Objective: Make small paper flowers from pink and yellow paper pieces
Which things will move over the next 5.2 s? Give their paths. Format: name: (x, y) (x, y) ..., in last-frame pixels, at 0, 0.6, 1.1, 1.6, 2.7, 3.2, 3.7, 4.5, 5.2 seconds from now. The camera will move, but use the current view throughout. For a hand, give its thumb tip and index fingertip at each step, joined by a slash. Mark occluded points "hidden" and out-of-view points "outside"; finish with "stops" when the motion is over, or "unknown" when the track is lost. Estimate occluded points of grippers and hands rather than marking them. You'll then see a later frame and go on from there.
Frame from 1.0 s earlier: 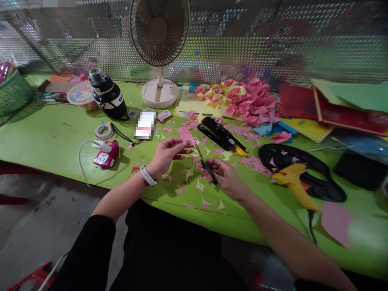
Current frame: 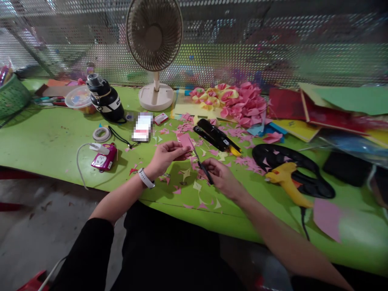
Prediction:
black-handled scissors: (202, 166) (200, 165) (199, 165) (200, 166) (205, 171) (251, 139) (249, 140) (245, 143) (245, 143)
folded pink paper rectangle: (186, 142) (184, 142) (185, 143) (186, 144) (188, 146) (201, 175) (200, 181) stops
yellow paper piece: hidden hidden hidden hidden hidden (175, 155) (174, 154) (165, 143) (191, 151)
left hand: (190, 148)/(185, 149) (189, 149)/(184, 149) (190, 150)/(186, 150) (190, 151)/(187, 151) (192, 154)/(188, 153) (203, 181)/(200, 180) (173, 155)/(169, 150) (164, 148)/(165, 143) (191, 155)/(189, 150)
right hand: (195, 172)/(199, 171) (197, 172)/(200, 173) (197, 172)/(201, 173) (196, 173)/(201, 173) (197, 173)/(201, 174) (237, 135)/(243, 137) unknown

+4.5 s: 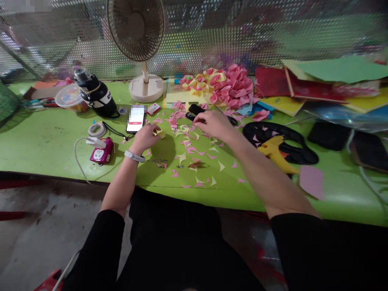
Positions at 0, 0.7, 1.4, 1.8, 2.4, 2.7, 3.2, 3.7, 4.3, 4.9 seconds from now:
black-handled scissors: (231, 120) (231, 120) (231, 120) (231, 120) (235, 122) (236, 122) (203, 135) (194, 143) stops
yellow paper piece: (159, 133) (183, 134) (185, 137) (184, 131) (179, 128) stops
left hand: (158, 137)/(160, 133) (183, 139)/(181, 134) (185, 140)/(185, 130) (182, 132)/(182, 135) (179, 132)/(177, 134) (179, 130)/(177, 133) (177, 129)/(177, 133) (179, 130)/(179, 134) stops
right hand: (195, 124)/(194, 126) (185, 141)/(184, 139) (183, 144)/(184, 143) (188, 134)/(189, 135) unknown

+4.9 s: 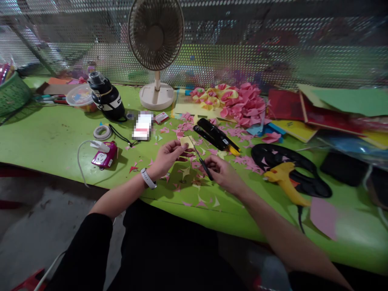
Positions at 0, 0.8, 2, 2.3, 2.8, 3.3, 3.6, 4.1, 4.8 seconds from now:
black-handled scissors: (202, 161) (203, 161) (205, 162) (206, 163) (212, 156) (207, 155) (208, 157) (207, 161) (208, 163)
yellow paper piece: (187, 142) (189, 145) (189, 147) (188, 148) (189, 146) (183, 146) (178, 140) (161, 126) (170, 148)
left hand: (189, 145)/(187, 148) (190, 147)/(188, 150) (187, 146)/(188, 146) (187, 146)/(187, 146) (185, 144)/(185, 144) (184, 146)/(184, 139) (180, 141)/(180, 137) (164, 125)/(161, 127) (171, 144)/(168, 143)
right hand: (196, 169)/(202, 170) (197, 171)/(205, 170) (200, 171)/(207, 172) (201, 171)/(208, 172) (206, 164)/(212, 165) (209, 162)/(214, 163) (209, 163)/(215, 162) (213, 160)/(216, 160) (185, 134)/(183, 134)

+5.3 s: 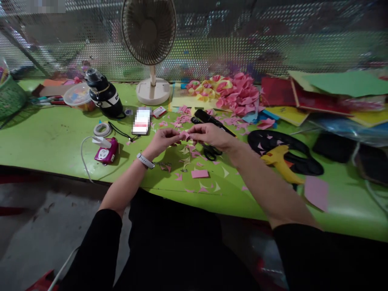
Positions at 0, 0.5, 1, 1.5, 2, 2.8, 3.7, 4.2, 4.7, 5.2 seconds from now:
black-handled scissors: (208, 152) (208, 152) (209, 149) (208, 143) (200, 153) (199, 152) (200, 152) stops
right hand: (185, 139)/(186, 138) (196, 139)/(196, 139) (216, 158)/(220, 156) (210, 154)/(211, 150) (194, 162)/(200, 158) (193, 159)/(201, 159) (196, 157)/(201, 160) stops

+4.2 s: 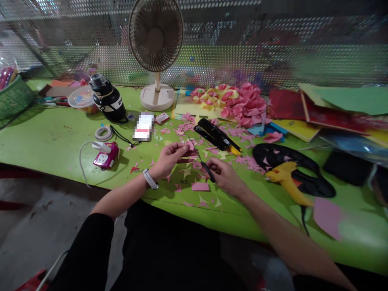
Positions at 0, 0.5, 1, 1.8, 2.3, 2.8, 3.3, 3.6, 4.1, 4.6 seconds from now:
black-handled scissors: (203, 164) (204, 164) (205, 164) (211, 160) (206, 167) (209, 174) stops
yellow paper piece: hidden hidden hidden hidden hidden hidden hidden (171, 149) (186, 148) (189, 143)
small pink paper petal: (190, 145) (191, 148) (191, 149) (186, 143) (179, 135) (191, 145) (191, 144) (200, 144) (193, 150) (192, 149)
left hand: (190, 146)/(189, 150) (191, 147)/(189, 150) (190, 146)/(188, 150) (185, 142)/(185, 144) (174, 132)/(179, 136) (188, 148)/(186, 137) (188, 147)/(187, 139) (173, 142)/(168, 133) (187, 148)/(181, 147) (189, 146)/(189, 136)
right hand: (197, 170)/(204, 173) (198, 171)/(206, 173) (199, 171)/(205, 173) (204, 167)/(211, 169) (208, 174)/(214, 172) (202, 152)/(201, 155) (191, 149)/(194, 149) (200, 145)/(203, 145) (193, 153)/(194, 153) (194, 151)/(197, 153)

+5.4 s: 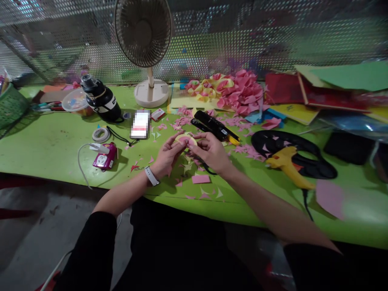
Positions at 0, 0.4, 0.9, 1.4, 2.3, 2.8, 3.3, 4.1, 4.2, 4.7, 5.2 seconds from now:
yellow paper piece: (186, 138) (191, 144) (191, 142) (192, 142) (191, 142) (189, 138) (177, 130) (152, 142) (147, 141) (156, 152) (163, 160)
small pink paper petal: (186, 142) (189, 147) (191, 146) (192, 146) (191, 146) (187, 142) (176, 134) (152, 144) (148, 144) (156, 155) (164, 162)
black stapler: (209, 125) (209, 125) (209, 125) (209, 125) (209, 125) (209, 125) (207, 124) (171, 153) (164, 158) (175, 159) (177, 162)
left hand: (186, 142)/(183, 133) (186, 143)/(186, 141) (189, 145)/(185, 149) (189, 147)/(184, 149) (188, 146)/(185, 147) (185, 145)/(181, 145) (173, 135)/(168, 136) (149, 146)/(146, 146) (144, 147)/(142, 147) (154, 155)/(151, 156) (164, 161)/(161, 162)
right hand: (188, 145)/(194, 141) (189, 149)/(191, 149) (189, 147)/(191, 145) (190, 146)/(190, 141) (190, 147)/(190, 140) (190, 145)/(190, 138) (209, 124)/(213, 115) (177, 154)/(170, 149) (170, 160)/(163, 155) (181, 161)/(175, 153) (176, 160)/(174, 150)

